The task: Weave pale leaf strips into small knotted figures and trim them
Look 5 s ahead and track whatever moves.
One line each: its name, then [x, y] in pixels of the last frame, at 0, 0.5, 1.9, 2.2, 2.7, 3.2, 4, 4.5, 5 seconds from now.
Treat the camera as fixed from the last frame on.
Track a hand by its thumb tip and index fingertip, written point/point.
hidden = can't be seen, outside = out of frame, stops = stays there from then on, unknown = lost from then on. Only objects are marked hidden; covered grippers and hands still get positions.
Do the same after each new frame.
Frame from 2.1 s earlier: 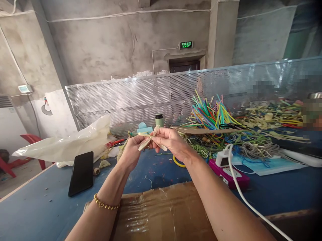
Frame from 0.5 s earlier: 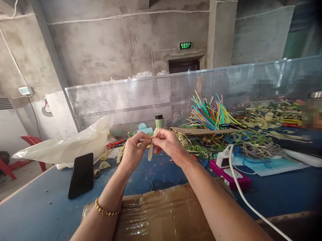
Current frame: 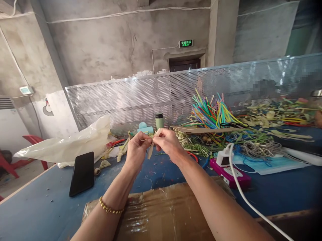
pale leaf strip figure: [152, 139] [152, 138] [144, 138] [145, 135] [155, 141] [150, 137] [152, 142] [150, 145] [147, 141]
left hand: [154, 139]/[151, 142] [154, 138]/[152, 139] [147, 136]/[146, 137] [147, 135]/[147, 137] [159, 146]/[160, 141] [149, 134]/[150, 136] [157, 146]/[157, 154] [155, 150]/[156, 158] [152, 141]/[153, 146]
right hand: [154, 141]/[156, 140] [153, 140]/[154, 139] [147, 139]/[144, 142] [149, 139]/[147, 142] [153, 133]/[154, 136] [154, 132]/[155, 134] [157, 135]/[154, 135] [151, 142]/[152, 144] [150, 139]/[149, 144]

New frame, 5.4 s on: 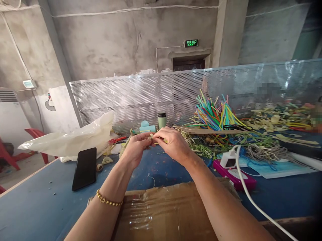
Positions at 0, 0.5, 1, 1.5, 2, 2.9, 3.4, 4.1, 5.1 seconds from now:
left hand: [156, 141]/[158, 136] [154, 135]/[156, 134] [154, 137]/[152, 134] [154, 136]/[153, 134] [151, 136]/[149, 134] [154, 137]/[153, 135] [158, 138]/[156, 134] [157, 136]/[155, 135] [148, 137]/[148, 141]
right hand: [155, 138]/[153, 142] [155, 135]/[154, 139] [155, 134]/[154, 138] [154, 137]/[153, 139] [147, 142]/[146, 145] [153, 137]/[153, 140] [155, 137]/[156, 138] [155, 136]/[157, 141] [153, 137]/[148, 140]

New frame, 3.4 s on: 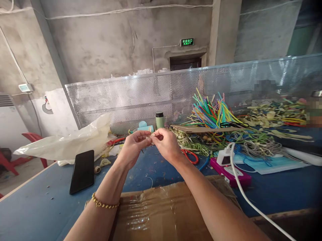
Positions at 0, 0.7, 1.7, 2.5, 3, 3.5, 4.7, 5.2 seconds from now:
pale leaf strip figure: [151, 139] [150, 136] [144, 135] [149, 138] [148, 142] [150, 138] stops
left hand: [154, 139]/[152, 134] [152, 137]/[151, 136] [144, 137]/[144, 142] [151, 141]/[151, 147] [151, 145]/[152, 150] [155, 140]/[154, 145] [150, 140]/[150, 148] [151, 139]/[152, 143]
right hand: [151, 137]/[152, 139] [151, 136]/[153, 141] [149, 138]/[144, 140] [150, 135]/[151, 137] [148, 141]/[150, 143] [150, 137]/[152, 138] [152, 138]/[150, 138] [149, 139]/[150, 141]

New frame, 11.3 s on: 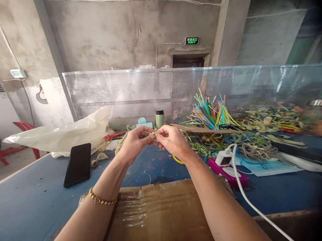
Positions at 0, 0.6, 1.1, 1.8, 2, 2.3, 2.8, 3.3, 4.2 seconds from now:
left hand: [157, 135]/[155, 133] [154, 131]/[154, 132] [157, 135]/[156, 134] [157, 135]/[154, 132] [156, 134]/[151, 131] [157, 135]/[150, 134] [156, 136]/[152, 134] [154, 134]/[153, 137] [151, 138]/[152, 140]

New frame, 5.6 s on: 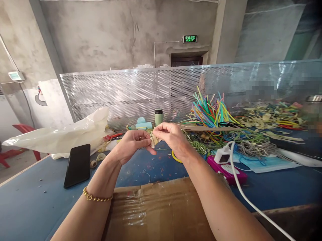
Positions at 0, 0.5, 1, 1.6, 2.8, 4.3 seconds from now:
left hand: [155, 141]/[152, 143] [151, 137]/[148, 139] [150, 136]/[147, 138] [147, 134]/[144, 136] [156, 132]/[155, 135] [154, 136]/[151, 144]
right hand: [153, 132]/[154, 134] [150, 132]/[154, 138] [151, 130]/[153, 134] [151, 136]/[153, 141] [150, 128]/[152, 131] [155, 130]/[156, 134]

